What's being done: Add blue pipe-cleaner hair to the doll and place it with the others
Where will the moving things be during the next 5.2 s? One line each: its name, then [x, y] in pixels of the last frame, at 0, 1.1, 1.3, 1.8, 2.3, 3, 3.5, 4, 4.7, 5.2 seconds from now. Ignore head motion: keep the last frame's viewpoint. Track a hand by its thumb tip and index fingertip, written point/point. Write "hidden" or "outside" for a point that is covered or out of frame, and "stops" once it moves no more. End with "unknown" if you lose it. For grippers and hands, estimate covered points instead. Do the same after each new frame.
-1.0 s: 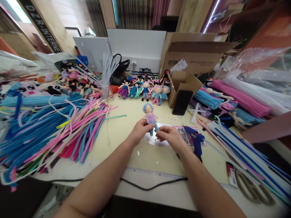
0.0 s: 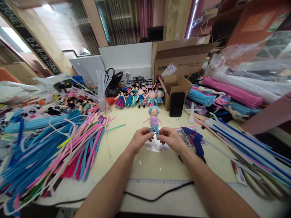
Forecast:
blue-haired doll with lilac top: [154, 121] [152, 126] [152, 125] [154, 126] [152, 127] [153, 130] [156, 135] [157, 136] [158, 136] [154, 137]
right hand: [156, 137]/[158, 136] [155, 136]/[156, 136] [156, 136]/[157, 136] [156, 132]/[157, 136] [155, 133]/[155, 136] [155, 134]/[157, 136] [158, 131]/[158, 134] [159, 132]/[159, 134] [161, 131]/[161, 133] [156, 135]/[158, 135]

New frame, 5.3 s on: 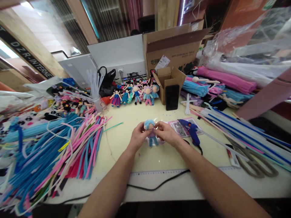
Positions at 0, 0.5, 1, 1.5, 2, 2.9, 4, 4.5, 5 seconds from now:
right hand: [152, 130]/[155, 130] [154, 128]/[153, 120] [152, 131]/[151, 121] [156, 123]/[151, 121] [159, 122]/[155, 121] [159, 119]/[158, 123] [152, 130]/[154, 123] [155, 125]/[156, 117] [175, 159]/[171, 164]

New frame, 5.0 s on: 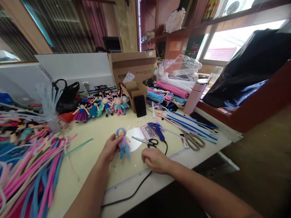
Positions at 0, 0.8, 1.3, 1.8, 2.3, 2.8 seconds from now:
blue-haired doll with lilac top: [123, 142] [130, 149] [131, 156] [134, 157] stops
left hand: [124, 136]/[124, 133] [133, 143]/[131, 138] [134, 150]/[131, 143] [135, 152]/[132, 145] stops
right hand: [146, 158]/[143, 163] [194, 139]/[191, 138] [205, 135]/[200, 132] [194, 126]/[193, 122] [193, 119]/[192, 118] [197, 116]/[195, 116]

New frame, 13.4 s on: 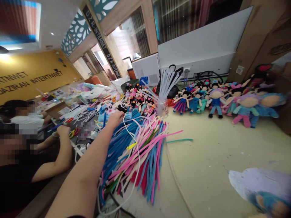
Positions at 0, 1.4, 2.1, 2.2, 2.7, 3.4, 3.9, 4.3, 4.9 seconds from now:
blue-haired doll with lilac top: [274, 207] [274, 207] [274, 207] [274, 207] [274, 207] [274, 207] [277, 214] outside outside
left hand: [124, 116]/[124, 117] [124, 98]/[124, 96] unknown

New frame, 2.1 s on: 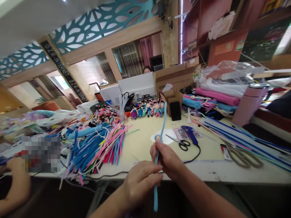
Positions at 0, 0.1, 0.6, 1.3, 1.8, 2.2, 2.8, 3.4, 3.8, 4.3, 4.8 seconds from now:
blue-haired doll with lilac top: [159, 144] [159, 144] [159, 144] [159, 144] [158, 141] [155, 132] [156, 129] [155, 134] stops
light blue pipe cleaner: [157, 156] [161, 166] [174, 158] [165, 154] [176, 159] [167, 153] [160, 146] [153, 151] [156, 149] [153, 150] [154, 151]
left hand: [158, 185]/[164, 179] [166, 199]/[171, 194] [167, 193]/[169, 197] [155, 138]/[157, 142] [161, 141]/[158, 140] [156, 128]/[158, 126] [155, 124]/[158, 124] [156, 129]/[159, 130] [159, 129]/[162, 131] [157, 129]/[160, 131] [155, 130]/[158, 131]
right hand: [155, 139]/[154, 154] [157, 142]/[158, 158] [168, 150]/[169, 165] [172, 171]/[178, 187] [175, 165]/[176, 179] [164, 159]/[164, 170] [160, 154]/[161, 162] [179, 143]/[178, 144] [240, 155]/[239, 153] [244, 155]/[239, 151] unknown

